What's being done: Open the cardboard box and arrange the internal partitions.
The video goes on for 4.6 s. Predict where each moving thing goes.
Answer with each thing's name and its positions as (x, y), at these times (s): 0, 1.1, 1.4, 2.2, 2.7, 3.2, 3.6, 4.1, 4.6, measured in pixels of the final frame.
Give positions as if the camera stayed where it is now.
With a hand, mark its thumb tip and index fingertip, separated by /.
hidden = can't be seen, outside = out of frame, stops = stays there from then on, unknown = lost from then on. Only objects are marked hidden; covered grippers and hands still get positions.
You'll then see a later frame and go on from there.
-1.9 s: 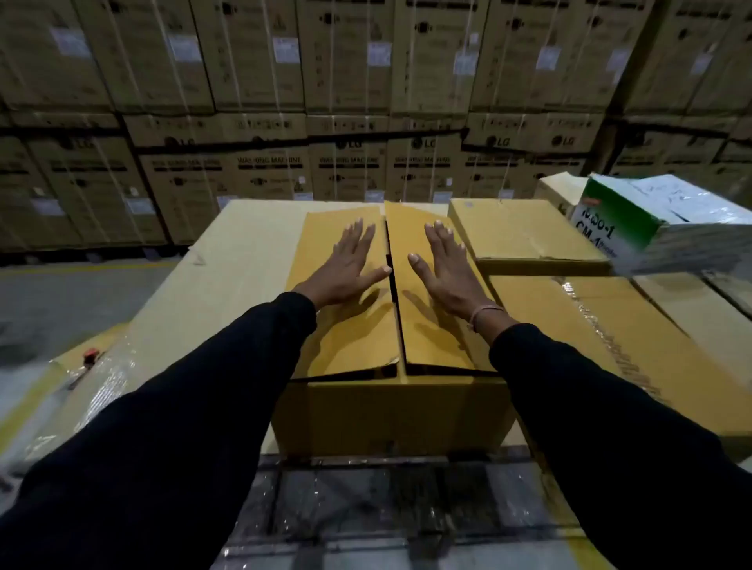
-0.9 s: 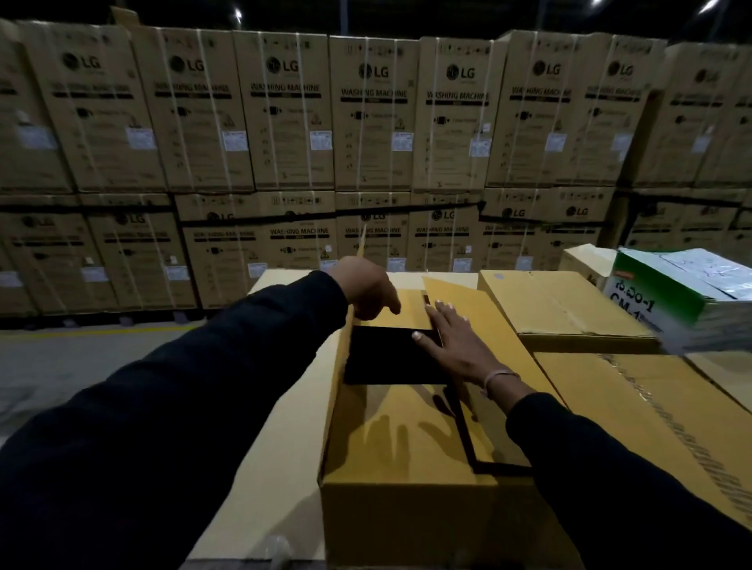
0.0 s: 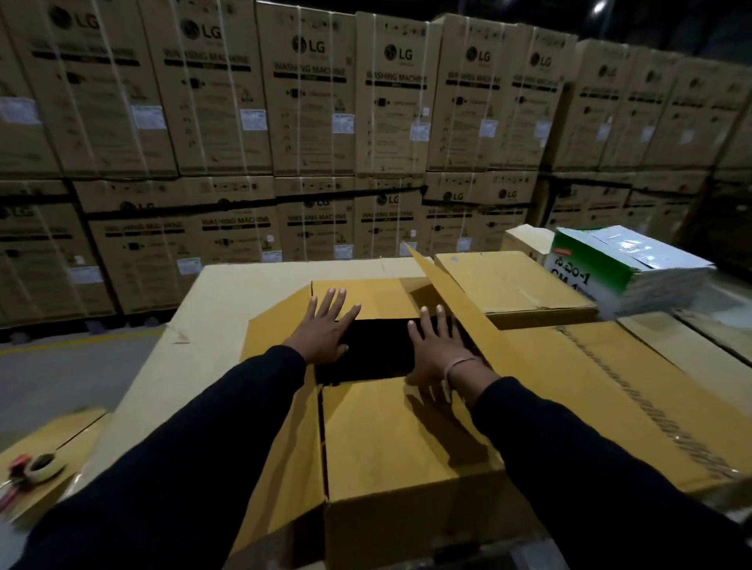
large yellow-brown cardboard box: (405, 405) (410, 405) (393, 381) (392, 399) (395, 409) (407, 397) (421, 409) (407, 408) (397, 400)
left hand: (346, 345)/(356, 302) (411, 315)/(423, 285) (405, 241)/(416, 224) (392, 301)/(394, 273) (444, 350)/(428, 350) (455, 349)/(448, 357) (505, 337)/(497, 334) (520, 492)/(492, 448) (475, 500)/(439, 508)
right hand: (408, 376)/(412, 318) (475, 322)/(480, 299) (467, 316)/(474, 290) (468, 316)/(475, 290) (473, 320)/(478, 298) (482, 326)/(494, 354) (558, 319)/(564, 332) (582, 495)/(547, 440) (546, 486)/(545, 466)

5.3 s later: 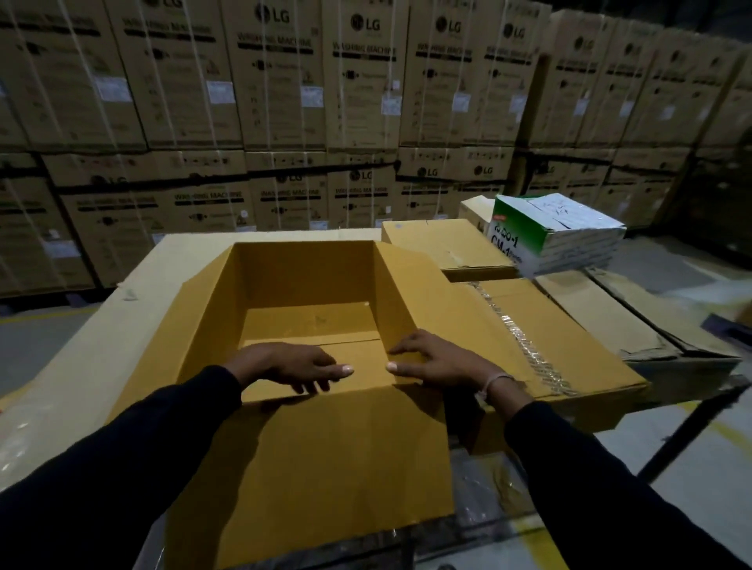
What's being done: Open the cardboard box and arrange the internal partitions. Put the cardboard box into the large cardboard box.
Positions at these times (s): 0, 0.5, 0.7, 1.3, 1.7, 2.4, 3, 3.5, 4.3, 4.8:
large yellow-brown cardboard box: (311, 358) (282, 335) stops
cardboard box with blue logo: (447, 248) (447, 248) (447, 248) (444, 236) (438, 234) (446, 188) (417, 174) (375, 226) (376, 224) (329, 229)
left hand: (353, 369)/(335, 384) (450, 267)/(442, 259) (450, 257)/(440, 245) (418, 246)/(400, 234) (415, 240)/(395, 244) (422, 187)/(395, 188) (382, 175)/(345, 179) (331, 221)/(296, 230) (331, 213)/(308, 215) (277, 228)/(264, 220)
right hand: (388, 366)/(390, 351) (470, 276)/(479, 259) (479, 272)/(486, 250) (463, 256)/(471, 240) (468, 233)/(480, 239) (483, 193)/(491, 191) (469, 179)/(479, 171) (437, 219)/(452, 214) (440, 220)/(433, 218) (398, 224)/(399, 220)

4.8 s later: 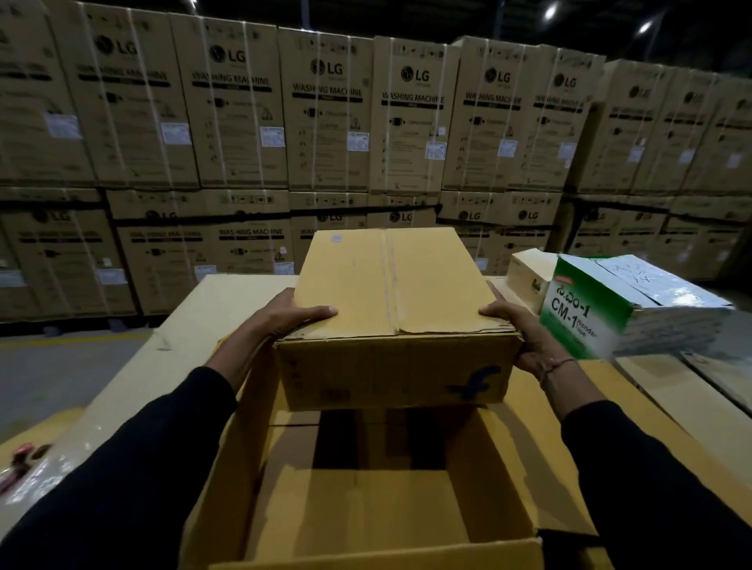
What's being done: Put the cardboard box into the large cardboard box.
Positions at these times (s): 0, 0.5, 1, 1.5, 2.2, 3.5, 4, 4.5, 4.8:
cardboard box with blue logo: (394, 311) (350, 355) (351, 395) (356, 432) (359, 431) (349, 428) (344, 429) (357, 429) (358, 428)
left hand: (336, 310)/(321, 296) (277, 368)/(270, 335) (282, 407)/(267, 372) (312, 480)/(275, 417) (310, 485)/(280, 420) (246, 363)/(244, 315) (221, 378)/(229, 362) (276, 368)/(269, 349) (314, 401)/(308, 337)
right hand: (478, 312)/(474, 300) (454, 369)/(449, 353) (442, 410)/(443, 376) (412, 461)/(432, 408) (405, 484)/(418, 419) (355, 435)/(386, 402) (393, 370)/(395, 363) (464, 356)/(472, 344) (457, 378)/(469, 351)

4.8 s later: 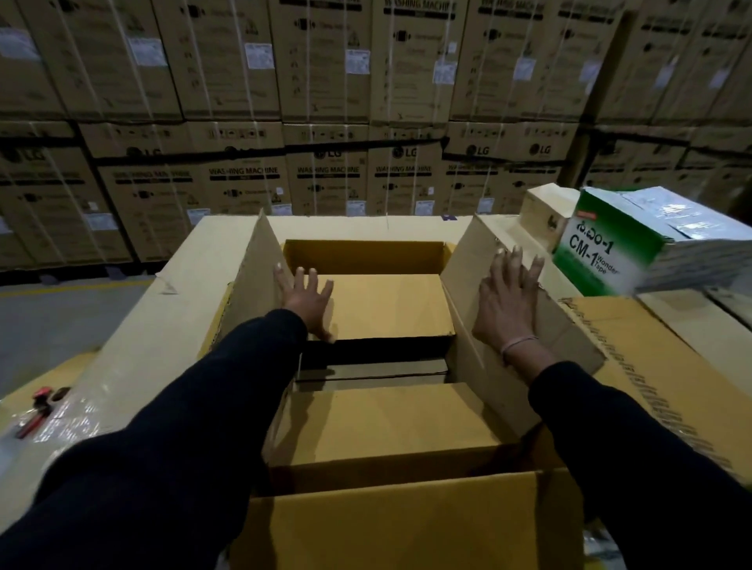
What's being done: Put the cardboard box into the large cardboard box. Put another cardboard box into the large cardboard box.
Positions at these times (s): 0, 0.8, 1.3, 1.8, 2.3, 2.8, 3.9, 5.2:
cardboard box with blue logo: (382, 367) (382, 350) (376, 355) (377, 350) (373, 369) (372, 361) (383, 354) (412, 342)
left hand: (334, 341)/(323, 276) (340, 237)/(356, 186) (341, 275)/(353, 245) (323, 272)/(333, 243) (288, 312)/(296, 275) (305, 335)/(310, 290) (421, 338)/(404, 274) (689, 366)/(656, 323)
right hand: (486, 315)/(498, 287) (472, 318)/(487, 292) (431, 352)/(445, 330) (429, 323)/(438, 341) (495, 477)/(465, 402) (469, 371)/(479, 312) (506, 352)/(535, 287) (731, 425)/(739, 392)

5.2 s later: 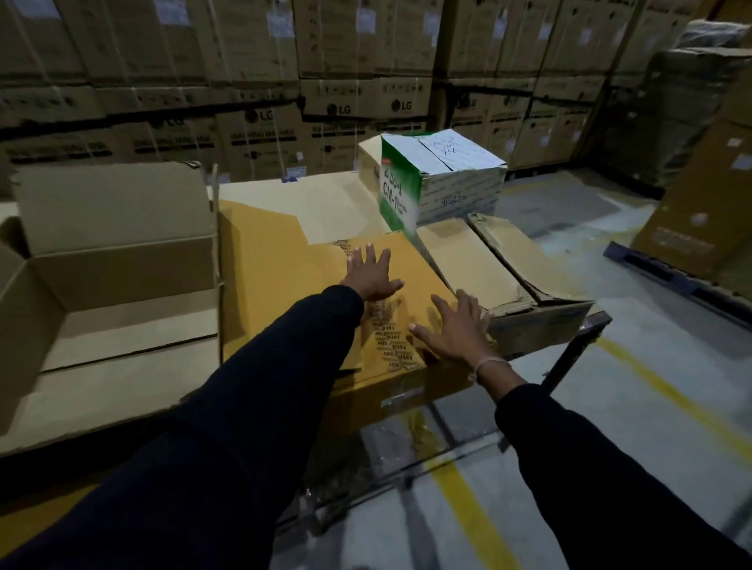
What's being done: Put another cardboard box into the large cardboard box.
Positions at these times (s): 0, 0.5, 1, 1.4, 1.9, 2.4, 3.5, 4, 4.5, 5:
cardboard box with printed tape: (382, 329) (385, 326) (386, 358) (392, 367) (398, 371) (397, 372) (436, 433) (488, 504) outside (608, 442)
left hand: (401, 282)/(383, 250) (406, 251)/(383, 236) (429, 275)/(398, 259) (438, 293)/(410, 271) (456, 402)/(430, 375) (369, 413)/(314, 407) (424, 459)/(343, 471) (483, 555)/(377, 556) outside (576, 462)/(436, 419)
right hand: (412, 324)/(433, 296) (415, 318)/(428, 295) (452, 365)/(456, 331) (460, 365)/(462, 325) (461, 367)/(462, 331) (462, 372)/(463, 331) (496, 405)/(497, 363) (570, 492)/(556, 421) outside/(682, 479) (737, 456)/(727, 373)

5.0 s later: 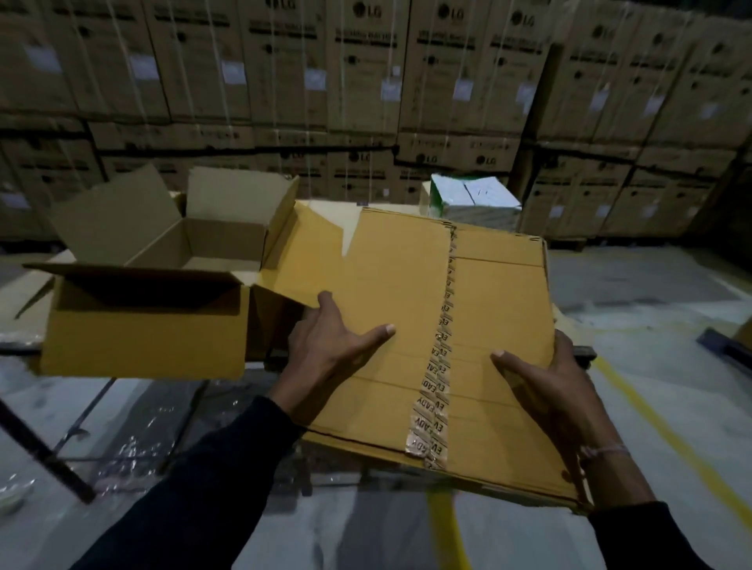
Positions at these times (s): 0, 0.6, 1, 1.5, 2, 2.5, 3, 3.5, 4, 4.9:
cardboard box with printed tape: (441, 347) (401, 169) (347, 96) (216, 74) (181, 161) (196, 232) (206, 257) (208, 259) (191, 253) (211, 264)
left hand: (389, 324)/(332, 294) (362, 145)/(315, 125) (307, 75)/(260, 56) (172, 61)/(140, 53) (136, 132)/(126, 135) (164, 209)/(149, 211) (176, 257)/(157, 256) (203, 263)/(216, 250) (117, 221)/(125, 222) (205, 263)/(221, 232)
right hand: (495, 351)/(540, 327) (446, 170)/(484, 159) (392, 95)/(433, 77) (247, 65)/(286, 49) (210, 141)/(239, 143) (224, 220)/(245, 226) (223, 266)/(262, 261) (225, 266)/(256, 260) (173, 271)/(186, 268) (257, 251)/(269, 242)

